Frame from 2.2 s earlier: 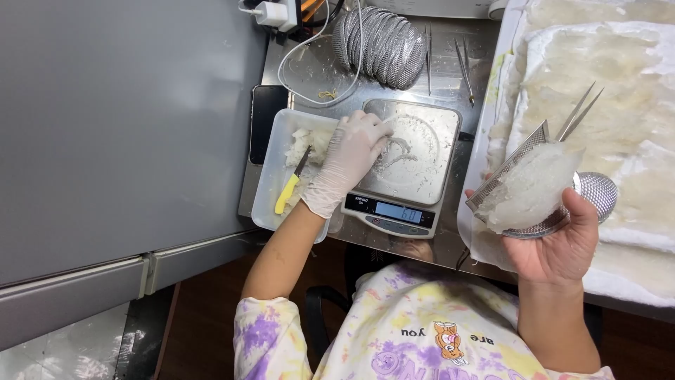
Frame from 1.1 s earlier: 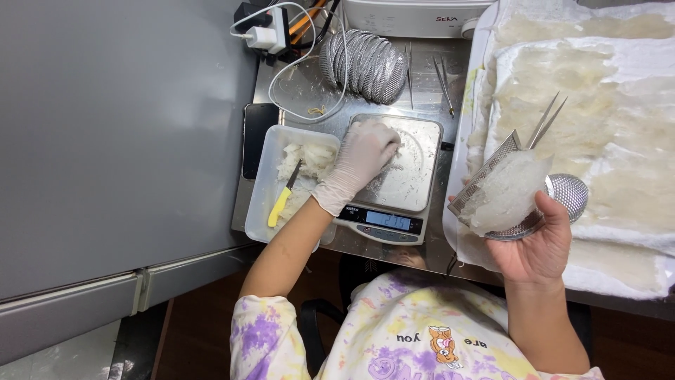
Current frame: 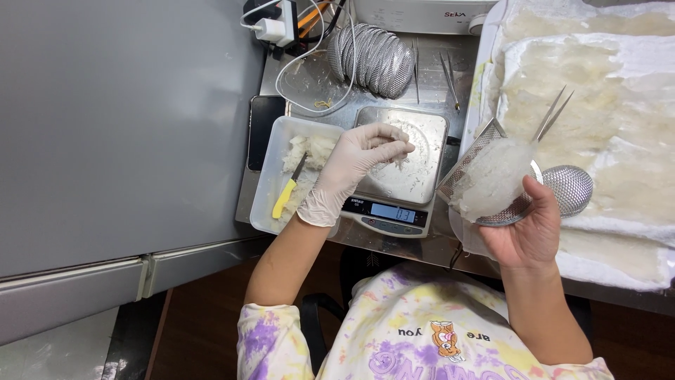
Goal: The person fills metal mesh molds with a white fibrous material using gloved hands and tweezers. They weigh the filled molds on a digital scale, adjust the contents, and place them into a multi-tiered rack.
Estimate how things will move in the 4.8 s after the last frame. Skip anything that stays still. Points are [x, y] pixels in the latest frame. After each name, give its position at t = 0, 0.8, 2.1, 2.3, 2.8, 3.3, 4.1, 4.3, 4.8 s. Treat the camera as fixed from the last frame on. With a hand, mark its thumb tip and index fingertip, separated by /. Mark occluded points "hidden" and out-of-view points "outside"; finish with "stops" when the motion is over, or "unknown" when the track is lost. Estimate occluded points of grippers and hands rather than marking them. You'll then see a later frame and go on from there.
metal mesh mold filled with white fibrous material: [493, 179] [484, 187] [467, 187] [467, 186] [465, 184] [469, 183] [474, 177] [456, 180] [429, 195]
left hand: [410, 151]/[406, 143] [480, 179]/[480, 161] [431, 154]/[433, 145] [429, 153]/[433, 145] [430, 149]/[434, 140] [420, 145]/[425, 137] [382, 137]/[388, 125] [396, 142]/[402, 128] [438, 189]/[446, 173]
right hand: [527, 178]/[506, 149] [533, 168]/[478, 157] [509, 163]/[467, 156] [512, 163]/[469, 155] [509, 160]/[466, 153] [509, 165]/[464, 155] [516, 161]/[484, 142] [510, 158]/[459, 149] [475, 163]/[422, 162]

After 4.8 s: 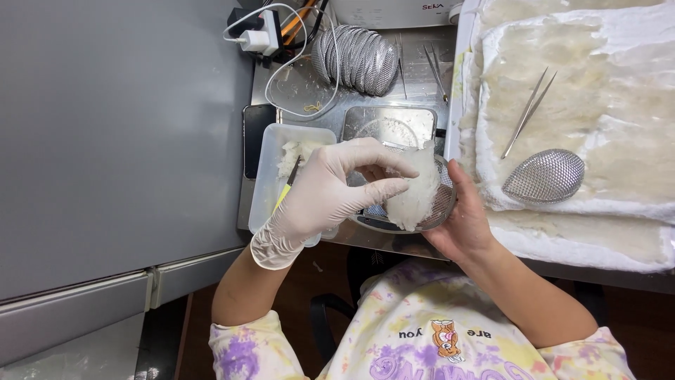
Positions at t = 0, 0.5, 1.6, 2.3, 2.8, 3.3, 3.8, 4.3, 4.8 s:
metal mesh mold filled with white fibrous material: [415, 190] [412, 195] [397, 222] [398, 215] [397, 220] [401, 215] [421, 195] [400, 177] [401, 179]
left hand: [408, 185]/[414, 168] [429, 153]/[444, 144] [425, 203]/[431, 216] [417, 184]/[433, 180] [418, 205]/[436, 212] [423, 182]/[445, 185] [425, 169]/[442, 163] [411, 216]/[423, 213] [404, 222]/[419, 219]
right hand: [456, 155]/[406, 158] [450, 155]/[396, 158] [438, 174]/[385, 187] [442, 176]/[389, 182] [444, 177]/[388, 183] [449, 183]/[390, 188] [448, 165]/[398, 158] [428, 178]/[399, 172] [429, 177]/[403, 172]

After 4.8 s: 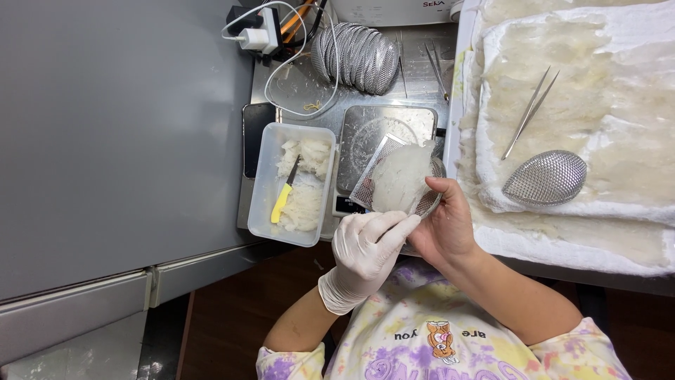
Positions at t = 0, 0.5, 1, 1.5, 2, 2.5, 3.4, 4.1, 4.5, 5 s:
metal mesh mold filled with white fibrous material: [400, 178] [403, 177] [406, 180] [408, 183] [410, 199] [444, 209] [441, 203] [409, 190] [395, 221] [392, 223]
left hand: [402, 222]/[417, 219] [410, 225]/[412, 211] [409, 213]/[403, 195] [419, 204]/[415, 181] [367, 178]/[370, 152] [405, 181]/[416, 172] [402, 182]/[407, 164] [396, 204]/[412, 187] [412, 204]/[431, 190] [415, 204]/[431, 192]
right hand: [428, 176]/[402, 171] [432, 168]/[398, 166] [438, 169]/[402, 166] [438, 175]/[394, 175] [460, 177]/[404, 178] [492, 180]/[436, 173] [488, 173]/[434, 168] [450, 161]/[394, 165] [435, 184]/[382, 206] [433, 176]/[377, 201]

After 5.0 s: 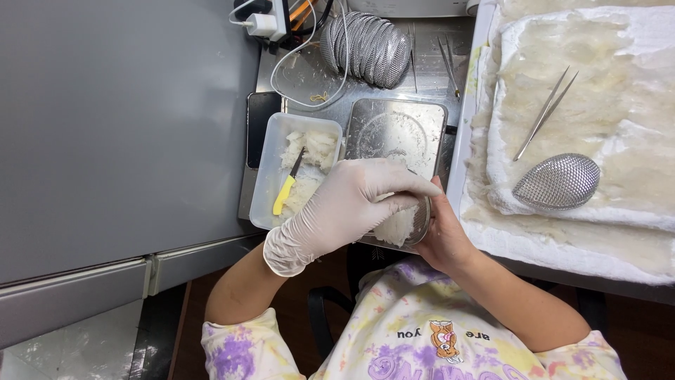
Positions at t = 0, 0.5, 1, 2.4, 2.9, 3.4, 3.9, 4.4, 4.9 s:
metal mesh mold filled with white fibrous material: [397, 218] [397, 222] [394, 217] [394, 218] [405, 217] [405, 218] [466, 199] [527, 180] [651, 179]
left hand: [424, 200]/[442, 189] [426, 203]/[442, 195] [414, 181]/[432, 176] [405, 181]/[408, 189] [412, 198]/[421, 209] [414, 205]/[425, 203] [365, 189]/[385, 180] [367, 156]/[371, 144] [396, 150]/[395, 152]
right hand: [441, 173]/[382, 196] [439, 179]/[384, 198] [426, 185]/[380, 193] [423, 188]/[383, 197] [436, 188]/[390, 191] [433, 187]/[390, 189] [516, 175]/[471, 168] [591, 164]/[541, 140] outside

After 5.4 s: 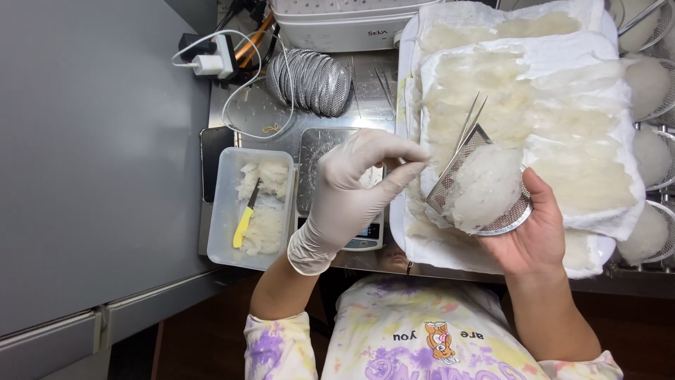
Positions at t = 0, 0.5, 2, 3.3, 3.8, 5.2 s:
metal mesh mold filled with white fibrous material: [482, 187] [483, 198] [500, 180] [500, 183] [498, 185] [375, 197]
left hand: [421, 164]/[422, 155] [504, 167]/[518, 158] [466, 219]/[472, 206] [468, 222]/[479, 192] [464, 216]/[477, 181] [265, 201]/[268, 201]
right hand: [526, 171]/[491, 151] [520, 170]/[484, 156] [554, 162]/[511, 144] [543, 170]/[510, 148] [541, 172]/[504, 149] [392, 179]/[380, 163]

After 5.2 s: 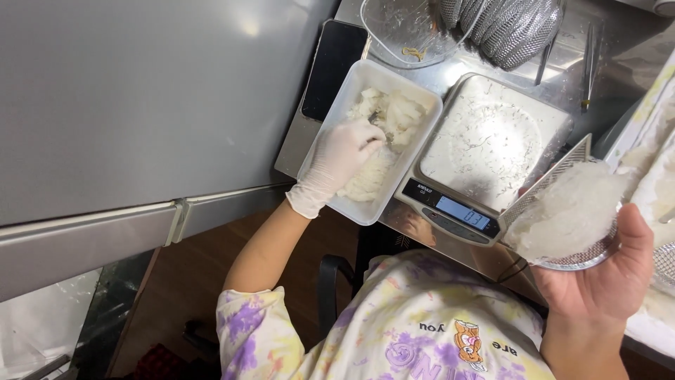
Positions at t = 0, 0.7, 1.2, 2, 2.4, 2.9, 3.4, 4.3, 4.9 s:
metal mesh mold filled with white fibrous material: [567, 211] [528, 208] [527, 212] [552, 214] [555, 213] [555, 212] [566, 216] [568, 219] outside
left hand: [378, 143]/[382, 145] [489, 221]/[526, 231] [540, 234]/[566, 234] [537, 237]/[566, 243] [536, 241]/[572, 234] [543, 252]/[585, 237] [518, 269]/[552, 247] [530, 286]/[560, 238] [646, 265]/outside
right hand: [628, 207]/[596, 171] [581, 200]/[540, 170] [578, 193]/[529, 177] [616, 199]/[561, 175] [627, 200]/[571, 174] [627, 203]/[572, 176] [640, 206]/[583, 178] [639, 210]/[588, 182] outside

